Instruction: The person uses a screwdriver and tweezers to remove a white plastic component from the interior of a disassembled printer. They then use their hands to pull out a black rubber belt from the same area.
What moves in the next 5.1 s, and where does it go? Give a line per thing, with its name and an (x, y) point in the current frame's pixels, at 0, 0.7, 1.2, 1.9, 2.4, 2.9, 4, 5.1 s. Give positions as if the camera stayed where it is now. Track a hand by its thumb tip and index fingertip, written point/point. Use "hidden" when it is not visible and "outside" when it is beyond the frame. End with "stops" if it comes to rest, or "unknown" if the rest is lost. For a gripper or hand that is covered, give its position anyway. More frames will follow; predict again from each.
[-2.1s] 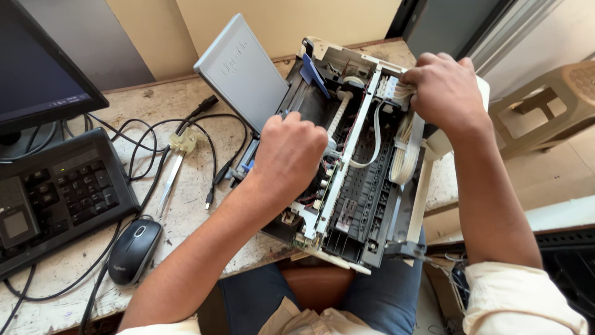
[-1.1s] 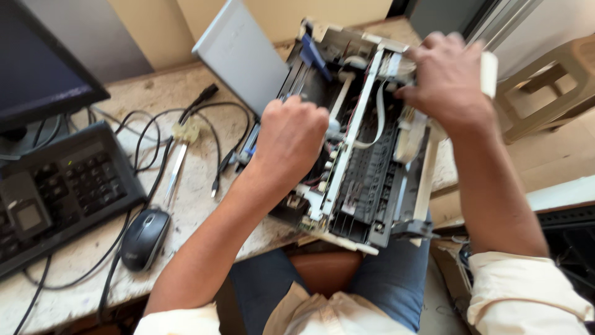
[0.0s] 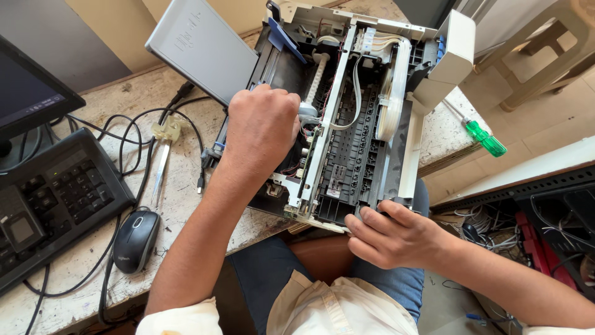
print head carriage with white ink dampers: (370, 42) (369, 43) (363, 65) (346, 136) stops
right hand: (355, 231)/(366, 234) (366, 66)/(381, 41) (356, 97)/(372, 51) (327, 90)/(311, 80) (322, 83)/(311, 85) (320, 86)/(303, 94) (357, 18)/(329, 40) (321, 77)/(312, 74)

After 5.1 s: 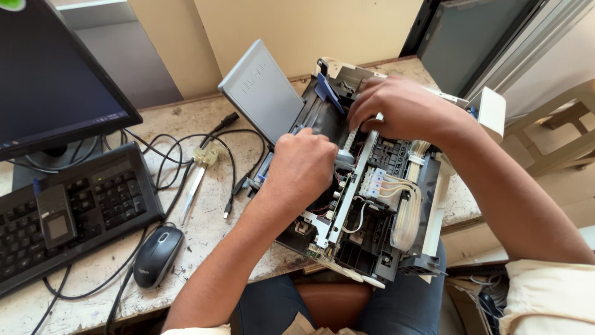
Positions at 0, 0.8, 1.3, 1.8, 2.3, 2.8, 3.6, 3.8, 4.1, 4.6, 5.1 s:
left hand: (323, 159)/(324, 161) (325, 158)/(322, 158) (329, 160)/(321, 161) (322, 158)/(326, 155) (324, 168)/(320, 164) (333, 166)/(323, 166) (325, 165)/(321, 164) (323, 167)/(321, 165) (326, 166)/(322, 165) (325, 167)/(324, 165) (331, 156)/(321, 158)
right hand: (360, 128)/(352, 125) (354, 141)/(338, 143) (355, 141)/(341, 138) (350, 135)/(348, 139) (354, 137)/(340, 138) (353, 131)/(345, 133) (353, 133)/(348, 137) (357, 135)/(351, 137) (358, 144)/(340, 135) (352, 133)/(349, 137) (360, 140)/(352, 139)

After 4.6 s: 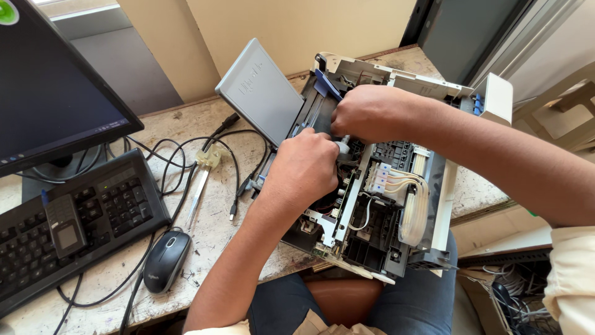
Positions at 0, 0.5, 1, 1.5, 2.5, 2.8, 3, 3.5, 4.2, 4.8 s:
grey rubber roller belt: hidden hidden hidden (326, 171) (224, 241) (221, 238) (225, 237) (233, 246) (232, 242) (239, 241)
white plastic pickup roller shaft: (344, 142) (344, 144) (348, 146) (349, 141) (357, 139) stops
left hand: (325, 165)/(324, 163) (330, 153)/(321, 156) (321, 155)/(315, 153) (313, 170)/(309, 163) (214, 247)/(205, 244) (212, 241)/(209, 241) (219, 238)/(215, 241) (224, 244)/(222, 243) (228, 247)/(225, 243) (229, 248)/(222, 246)
right hand: (352, 129)/(349, 133) (361, 136)/(351, 135) (365, 137)/(345, 139) (360, 141)/(340, 127) (228, 251)/(231, 223) (240, 244)/(236, 235) (241, 248)/(234, 238) (257, 239)/(242, 251) (240, 245)/(242, 252) (249, 261)/(239, 254)

